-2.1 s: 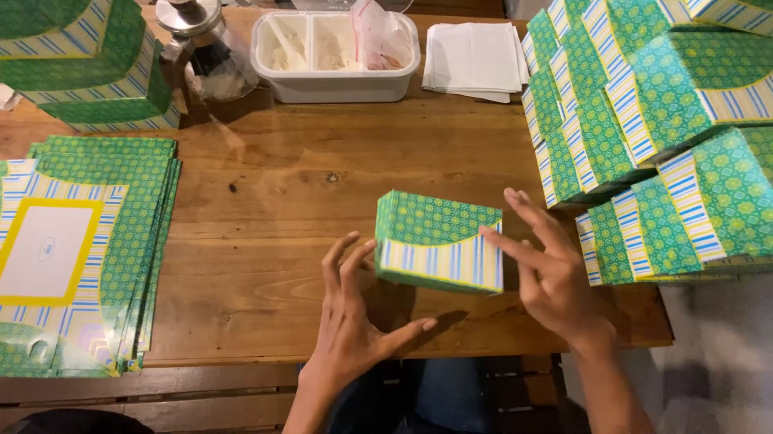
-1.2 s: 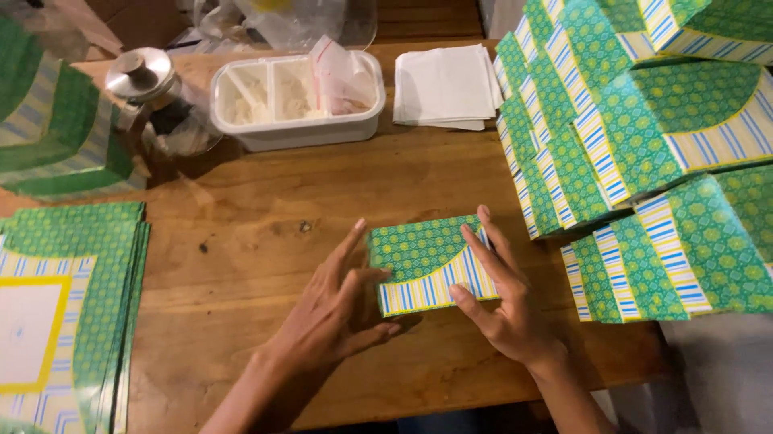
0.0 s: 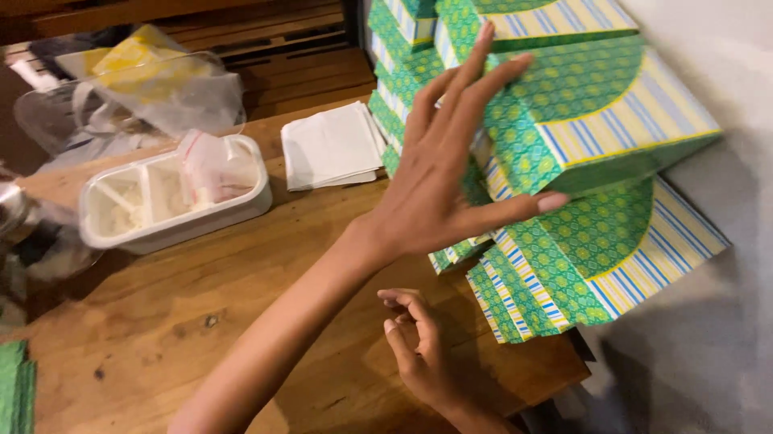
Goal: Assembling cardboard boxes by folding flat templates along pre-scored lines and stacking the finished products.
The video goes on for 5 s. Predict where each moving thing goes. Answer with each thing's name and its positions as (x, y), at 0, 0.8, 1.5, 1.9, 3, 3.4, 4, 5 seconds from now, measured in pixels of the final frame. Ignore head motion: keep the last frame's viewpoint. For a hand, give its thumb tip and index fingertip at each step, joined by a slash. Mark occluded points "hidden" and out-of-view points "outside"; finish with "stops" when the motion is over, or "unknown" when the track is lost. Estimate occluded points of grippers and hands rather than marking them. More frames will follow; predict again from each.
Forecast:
assembled green patterned box: (598, 115) hidden hidden hidden hidden hidden hidden (476, 207)
flat green cardboard box template: (12, 388) (12, 388) outside outside hidden hidden (178, 423) (231, 402)
left hand: (561, 206)/(525, 63) outside outside outside unknown
right hand: (391, 324)/(380, 297) (349, 377)/(333, 364) (375, 341)/(362, 332) (373, 342)/(361, 332) unknown

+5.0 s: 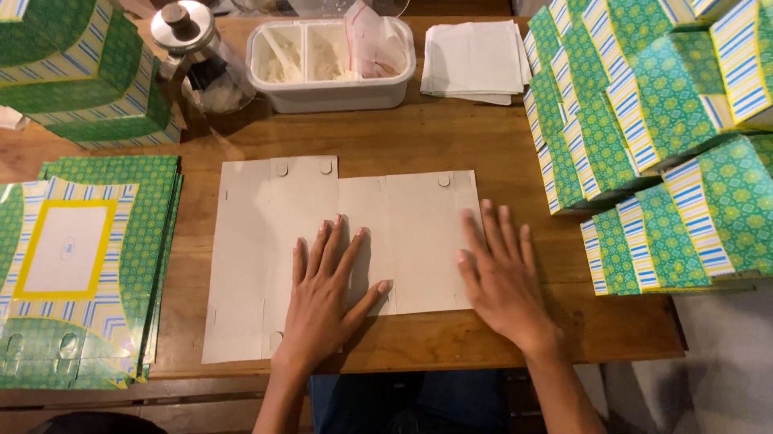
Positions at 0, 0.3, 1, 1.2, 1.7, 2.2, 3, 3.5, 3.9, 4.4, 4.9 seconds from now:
left hand: (385, 285)/(364, 227) (375, 272)/(364, 231) (320, 289)/(295, 231) (285, 287)/(248, 231) (296, 295)/(254, 236) (297, 296)/(255, 239) (462, 267)/(455, 202) (469, 264)/(459, 189) (458, 286)/(451, 202) stops
right hand: (460, 256)/(465, 211) (491, 248)/(480, 212) (494, 251)/(480, 216) (491, 253)/(479, 218) (374, 282)/(363, 243) (462, 262)/(486, 222) (479, 265)/(494, 228) (476, 273)/(464, 253) (456, 316)/(461, 273) (466, 314)/(467, 264) (452, 239)/(459, 198)

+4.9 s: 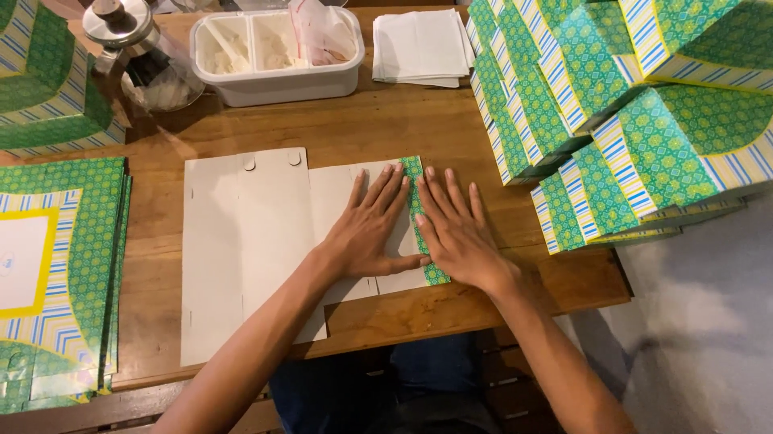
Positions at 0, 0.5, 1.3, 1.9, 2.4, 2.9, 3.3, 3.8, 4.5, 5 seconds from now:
left hand: (429, 265)/(408, 181) (431, 267)/(409, 181) (428, 269)/(407, 182) (429, 267)/(410, 176) (430, 269)/(409, 181) (431, 269)/(409, 181) (430, 269)/(406, 180) (426, 266)/(406, 175) (433, 263)/(399, 152) (362, 190)/(355, 142)
right hand: (415, 215)/(419, 177) (411, 169)/(413, 132) (423, 232)/(417, 192) (443, 284)/(435, 240) (435, 235)/(422, 200) (419, 185)/(413, 151) (421, 228)/(415, 191) (435, 289)/(430, 240) (421, 182)/(406, 148) (443, 211)/(433, 200)

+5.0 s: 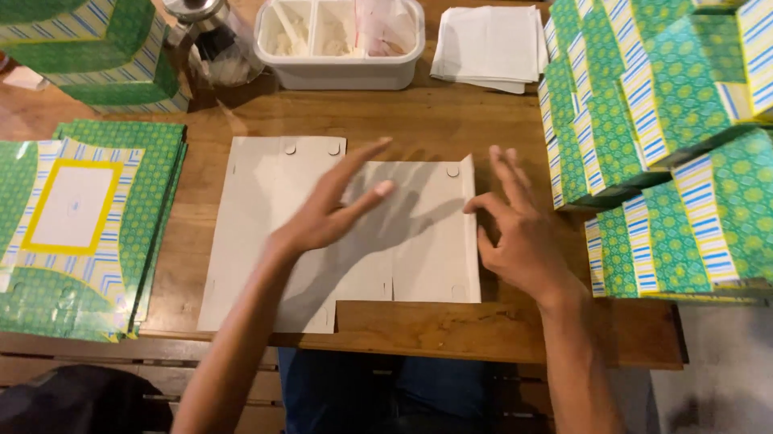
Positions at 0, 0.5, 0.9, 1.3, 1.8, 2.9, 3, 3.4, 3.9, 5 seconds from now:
flat green cardboard box template: (344, 235) (355, 240) (318, 267) (292, 186) (346, 208) (341, 219) (338, 219) (324, 233) stops
left hand: (391, 193)/(393, 141) (248, 357)/(236, 292) (126, 363)/(148, 334) (69, 107)/(41, 80) (398, 235)/(413, 165) (444, 275)/(454, 199) (438, 279)/(452, 207) (432, 289)/(430, 221) (432, 290)/(444, 222) (436, 296)/(439, 224)
right hand: (477, 228)/(468, 214) (485, 228)/(485, 208) (486, 233)/(488, 213) (495, 211)/(508, 224) (471, 216)/(484, 231) (457, 228)/(455, 209) (456, 242)/(449, 215) (441, 315)/(441, 270) (441, 272)/(440, 228) (448, 245)/(444, 202)

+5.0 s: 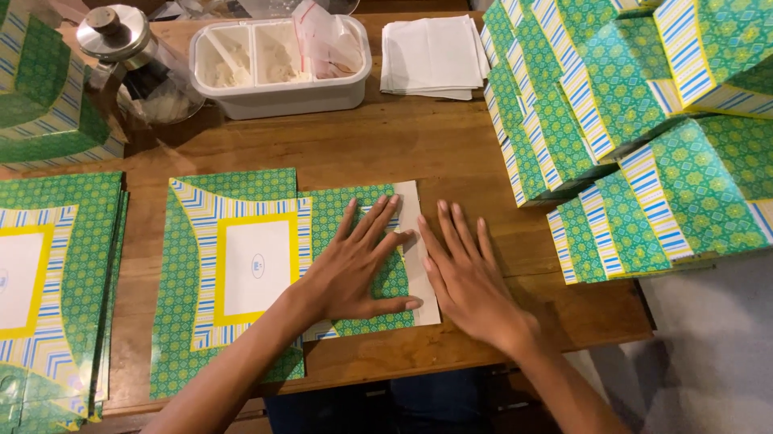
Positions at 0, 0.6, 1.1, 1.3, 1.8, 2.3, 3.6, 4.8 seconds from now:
flat green cardboard box template: (300, 268) (298, 270) (299, 269) (300, 268) (298, 270) (296, 271) (299, 270) (299, 301)
left hand: (423, 312)/(414, 238) (420, 310)/(411, 237) (424, 312)/(408, 239) (423, 313)/(408, 239) (419, 311)/(406, 236) (418, 313)/(403, 236) (394, 269)/(374, 192) (374, 433)/outside
right hand: (427, 258)/(416, 216) (427, 326)/(425, 272) (416, 243)/(413, 204) (414, 231)/(412, 193) (422, 301)/(412, 252) (433, 349)/(425, 294) (436, 243)/(428, 238) (427, 303)/(428, 274)

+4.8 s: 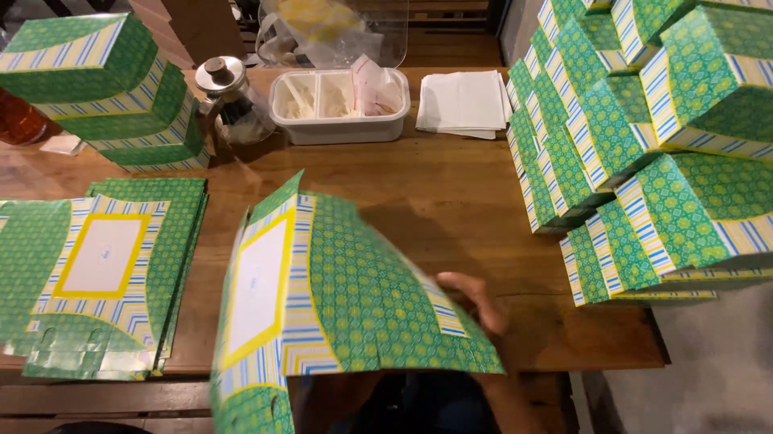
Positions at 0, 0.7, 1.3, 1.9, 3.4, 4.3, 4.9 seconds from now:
flat green cardboard box template: (332, 295) (395, 242) (396, 253) (397, 236) (381, 187) (377, 182) (377, 180)
left hand: (385, 427)/(381, 420) (439, 314)/(431, 250) (328, 170)/(303, 154) (305, 132)/(293, 126) (411, 299)/(417, 255) (408, 305)/(409, 289) (405, 306)/(410, 291)
right hand: (441, 307)/(443, 283) (397, 357)/(389, 357) (396, 360)/(378, 382) (413, 362)/(402, 368) (448, 290)/(449, 292) (416, 324)/(422, 281) (406, 279)/(418, 234)

